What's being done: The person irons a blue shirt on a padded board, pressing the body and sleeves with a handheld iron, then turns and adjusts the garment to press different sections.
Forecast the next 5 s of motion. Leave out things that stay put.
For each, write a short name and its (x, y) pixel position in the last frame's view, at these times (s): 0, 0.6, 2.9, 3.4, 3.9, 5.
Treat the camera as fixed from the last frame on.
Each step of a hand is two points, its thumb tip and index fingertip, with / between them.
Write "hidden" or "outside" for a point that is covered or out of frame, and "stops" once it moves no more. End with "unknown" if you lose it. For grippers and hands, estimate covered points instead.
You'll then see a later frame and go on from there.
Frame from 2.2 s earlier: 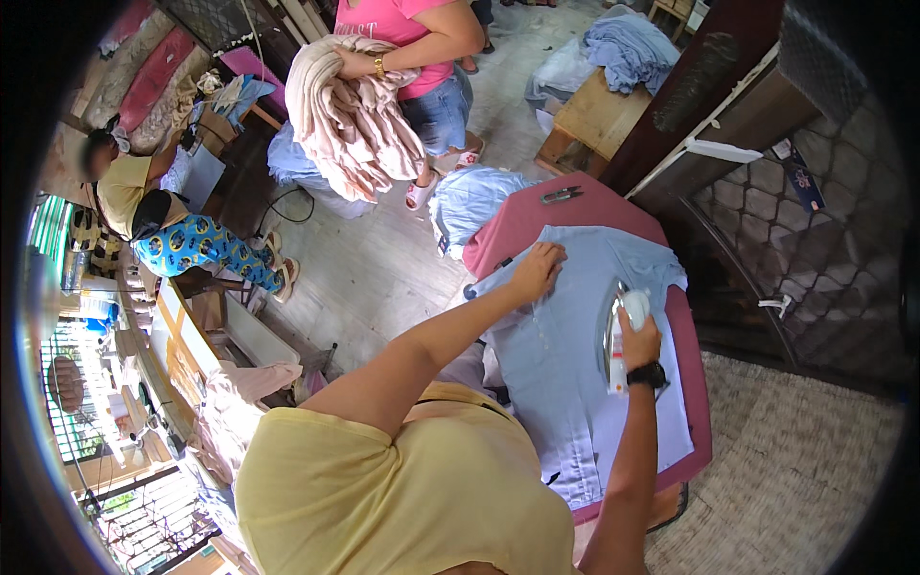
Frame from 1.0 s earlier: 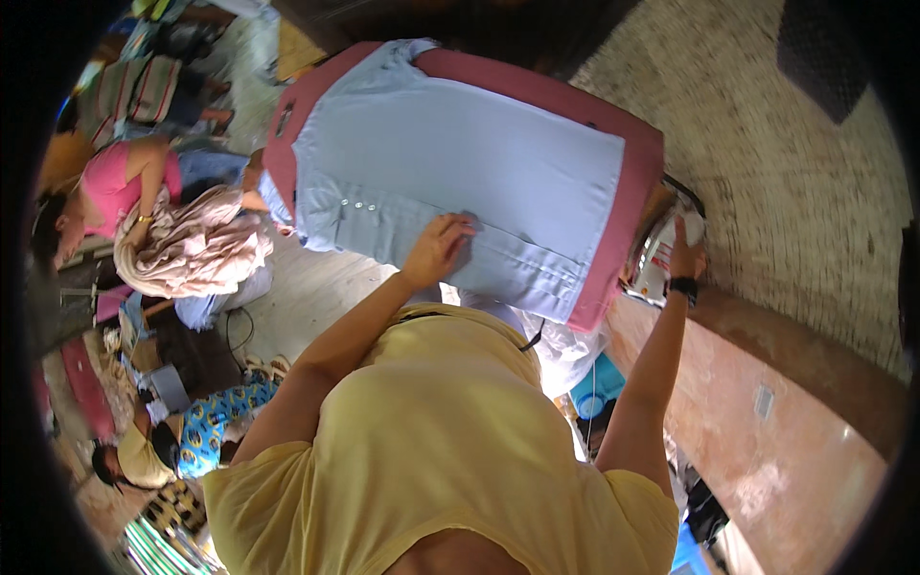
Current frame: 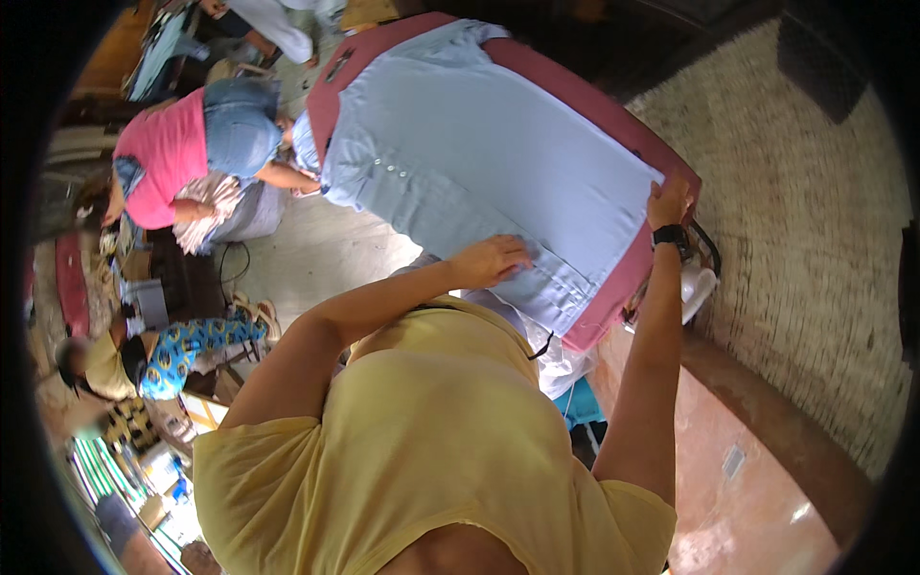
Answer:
light blue buttoned shirt: (482, 180) (461, 149) (637, 82) (635, 54) outside (521, 165)
left hand: (519, 272)/(528, 267) (567, 258)/(549, 233) outside unknown
right hand: (655, 184)/(672, 171) (593, 100)/(595, 76) unknown

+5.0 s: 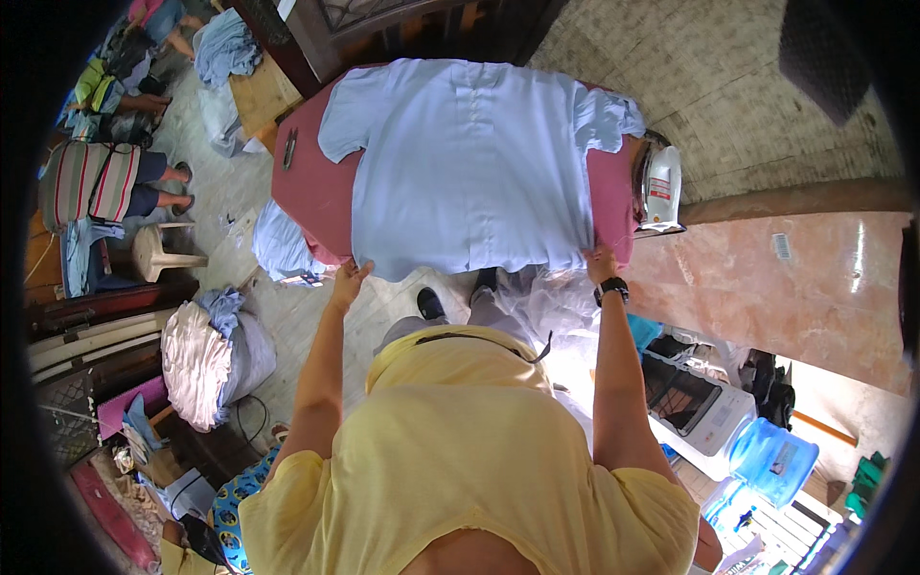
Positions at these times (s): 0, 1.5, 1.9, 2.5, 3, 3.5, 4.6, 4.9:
light blue buttoned shirt: (471, 170) (453, 174) (456, 176) (474, 170) (491, 175) (501, 174) (487, 172) (481, 178)
left hand: (371, 266)/(366, 262) (368, 135)/(359, 129) (342, 116)/(347, 98) (404, 111)/(400, 102) (536, 132)/(540, 114) (529, 127)/(528, 114) (475, 145)/(475, 134) (460, 161)/(464, 147)
right hand: (581, 253)/(593, 251) (433, 111)/(441, 93) (436, 117)/(441, 103) (435, 106)/(442, 92) (555, 152)/(566, 133) (572, 149)/(583, 142) (516, 142)/(518, 124) (496, 153)/(494, 146)

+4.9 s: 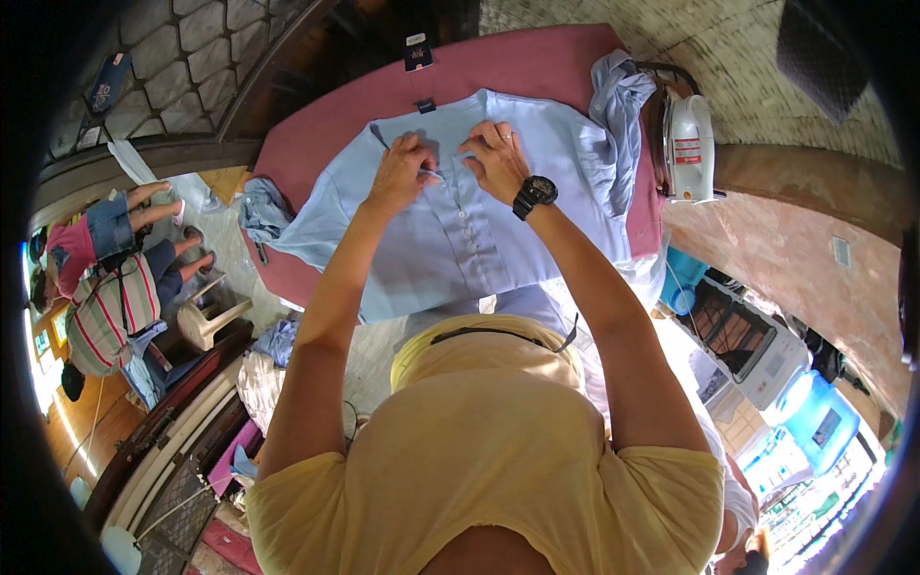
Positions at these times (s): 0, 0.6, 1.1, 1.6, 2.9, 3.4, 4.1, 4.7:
light blue buttoned shirt: (460, 208) (463, 207) (479, 204) (477, 203) (465, 204) (460, 209) stops
white electric iron: (687, 148) (687, 148) (687, 148) (688, 149) (552, 137) (513, 123) (501, 132) (507, 152)
left hand: (433, 182)/(431, 166) (499, 119)/(500, 105) (521, 128)/(530, 104) (512, 116)/(534, 102) (493, 93)/(486, 86) (454, 109)/(449, 103) (464, 159)/(456, 156) (464, 157)/(459, 152)
right hand: (471, 161)/(466, 153) (522, 122)/(520, 112) (558, 134)/(563, 114) (699, 119)/(714, 132) (536, 94)/(557, 115) (487, 104)/(522, 103) (475, 117)/(511, 114) (480, 132)/(518, 135)

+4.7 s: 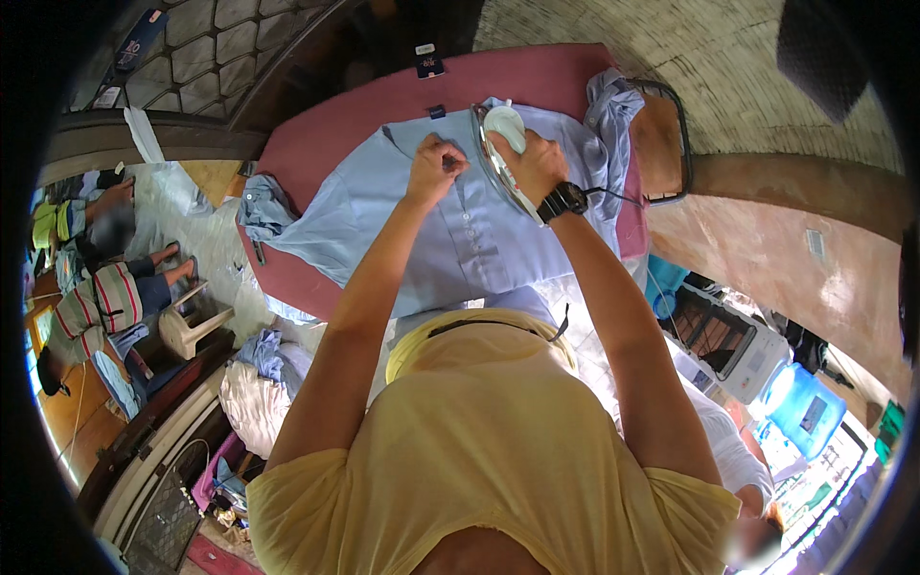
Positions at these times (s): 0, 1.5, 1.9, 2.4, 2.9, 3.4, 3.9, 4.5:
light blue buttoned shirt: (463, 213) (461, 218) (460, 214) (454, 218) (452, 215) (450, 221) (448, 226) (449, 218)
white electric iron: (510, 158) (502, 191) (502, 185) (436, 182) (424, 167) (384, 169) (350, 169) (359, 176)
left hand: (465, 164)/(460, 159) (421, 151)/(423, 145) (416, 158)/(419, 148) (387, 134)/(376, 124) (383, 126)/(376, 120) (346, 178)/(327, 177) (338, 178)/(330, 177) (341, 170)/(333, 170)
right hand: (488, 138)/(519, 143) (482, 195)/(503, 178) (484, 185)/(502, 171) (417, 186)/(444, 168) (399, 162)/(432, 152) (366, 168)/(393, 152) (313, 154)/(347, 141) (333, 152)/(364, 146)

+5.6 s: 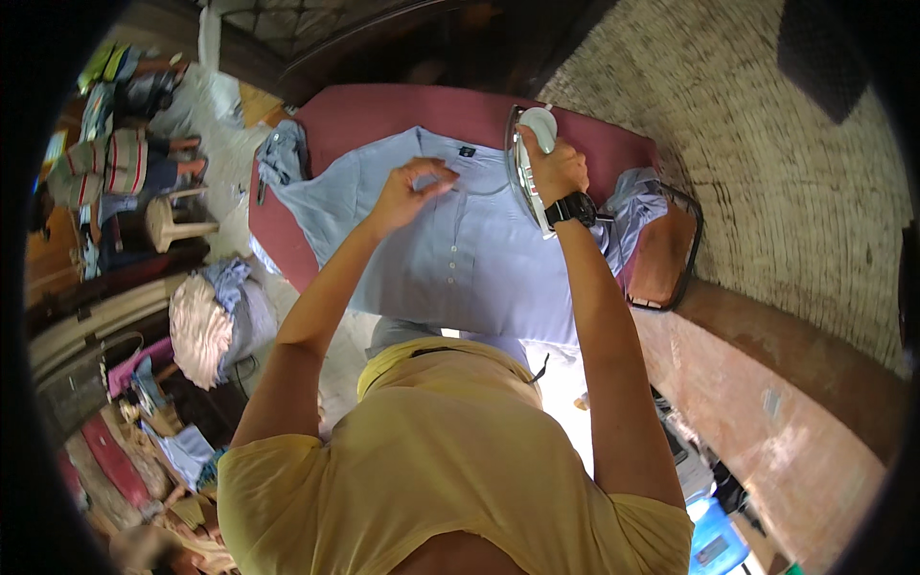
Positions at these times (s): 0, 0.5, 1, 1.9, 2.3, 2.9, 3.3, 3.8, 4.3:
light blue buttoned shirt: (460, 241) (460, 241) (458, 244) (457, 249) (456, 255) (451, 245) (423, 233) (445, 240) (445, 232)
white electric iron: (535, 165) (548, 155) (525, 152) (478, 124) (483, 125) (525, 123) (430, 232) (393, 215) (400, 196)
left hand: (435, 184)/(447, 177) (440, 139)/(444, 126) (424, 137)/(417, 132) (418, 132)/(412, 121) (419, 133)/(415, 120) (420, 127)/(420, 119) (431, 135)/(438, 135) (431, 136)/(430, 129) (439, 119)/(439, 113)
right hand: (518, 129)/(549, 144) (521, 131)/(541, 137) (510, 160)/(525, 140) (460, 129)/(477, 109) (466, 127)/(480, 107) (492, 100)/(523, 105) (432, 196)/(443, 219) (388, 193)/(410, 202) (400, 169)/(416, 178)

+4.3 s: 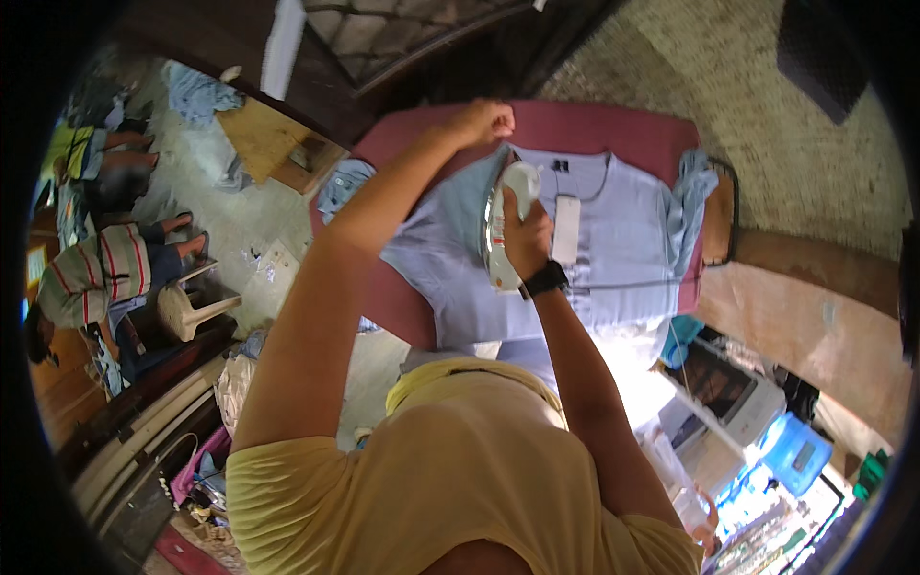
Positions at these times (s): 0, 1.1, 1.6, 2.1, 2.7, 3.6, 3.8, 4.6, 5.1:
white electric iron: (510, 218) (516, 226) (512, 232) (513, 227) (496, 232) (516, 267) (544, 284) (643, 274) (599, 273)
left hand: (511, 134)/(508, 127) (471, 171)/(462, 169) (472, 171)/(462, 167) (466, 177)/(448, 167) (444, 171)/(437, 168) (513, 155)/(499, 143) (508, 154)/(501, 139) (556, 179)/(563, 171) (608, 161)/(610, 139)
right hand: (509, 191)/(518, 198) (510, 195)/(522, 199) (508, 200)/(517, 200) (503, 196)/(515, 194) (479, 211)/(496, 208) (520, 242)/(523, 258) (557, 266)/(560, 273) (643, 257)/(650, 257) (599, 263)/(604, 251)

